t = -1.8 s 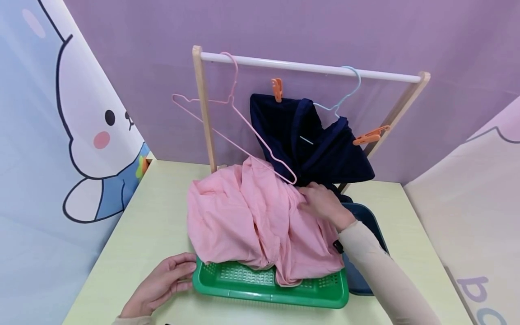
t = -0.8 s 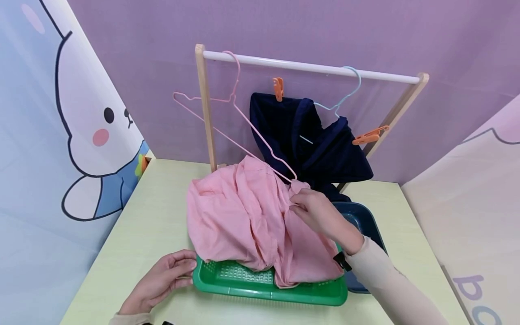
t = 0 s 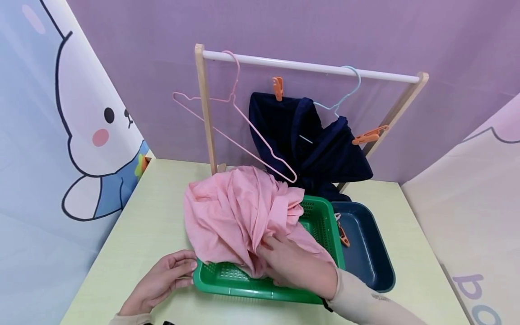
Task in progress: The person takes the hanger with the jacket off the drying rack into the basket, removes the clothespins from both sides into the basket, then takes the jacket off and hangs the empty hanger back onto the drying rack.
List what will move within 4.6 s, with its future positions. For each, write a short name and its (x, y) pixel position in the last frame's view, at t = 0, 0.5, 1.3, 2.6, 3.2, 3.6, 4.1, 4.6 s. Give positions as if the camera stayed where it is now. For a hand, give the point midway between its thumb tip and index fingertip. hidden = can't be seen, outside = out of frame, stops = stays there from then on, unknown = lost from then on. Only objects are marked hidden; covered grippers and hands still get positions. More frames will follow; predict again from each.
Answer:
pink garment: (248, 222) (247, 222) (242, 229) (270, 225) stops
right hand: (257, 262) (254, 264) (200, 205) (304, 232) (316, 246) (313, 240) (297, 198) (292, 212)

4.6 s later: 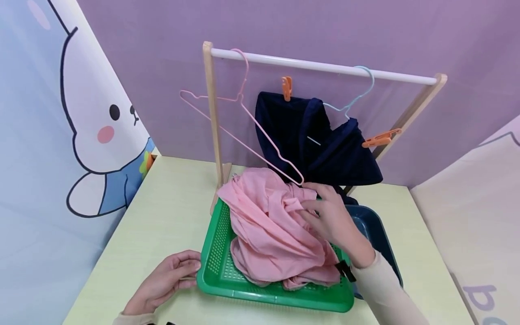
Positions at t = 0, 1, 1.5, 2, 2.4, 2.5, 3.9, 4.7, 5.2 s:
right hand: (298, 215) (283, 253) (304, 196) (301, 196) (304, 198) (306, 206) (280, 193) (277, 201) (294, 232)

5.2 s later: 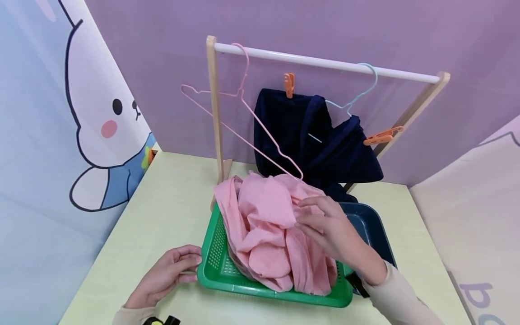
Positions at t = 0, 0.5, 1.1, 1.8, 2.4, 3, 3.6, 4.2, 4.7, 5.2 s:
pink garment: (275, 234) (274, 238) (271, 239) (270, 242) (269, 245) (270, 240) (277, 241) (275, 244) stops
right hand: (294, 228) (296, 287) (291, 248) (228, 180) (224, 179) (280, 220) (299, 239) (273, 225) (264, 237) (265, 230)

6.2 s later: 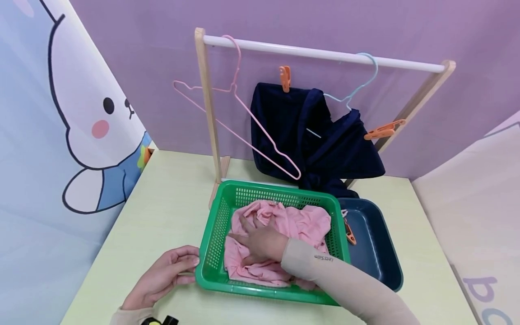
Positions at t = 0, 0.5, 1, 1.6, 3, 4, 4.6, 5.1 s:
left hand: (199, 259) (199, 259) (199, 260) (199, 260) (205, 225) (270, 136) (277, 124) unknown
right hand: (231, 251) (255, 224) (278, 232) (283, 227) (337, 213) (376, 152) (384, 148) unknown

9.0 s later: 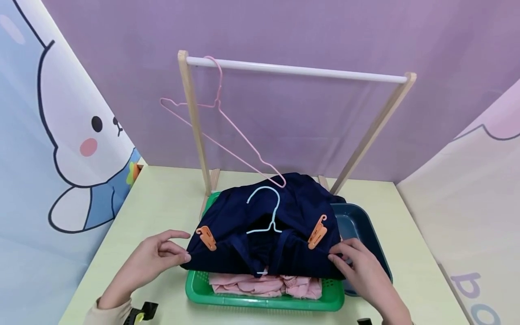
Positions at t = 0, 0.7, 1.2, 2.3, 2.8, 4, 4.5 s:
navy jacket: (267, 228) (267, 228) (268, 226) (268, 223) (268, 224) (267, 223) (276, 221)
light blue hanger: (272, 225) (272, 223) (272, 223) (271, 220) (271, 220) (272, 220) (272, 212)
orange clothespin: (318, 233) (317, 230) (317, 230) (335, 223) (356, 223) hidden (344, 253)
right hand: (329, 259) (324, 227) (324, 226) (343, 221) (358, 226) (313, 228) (220, 230)

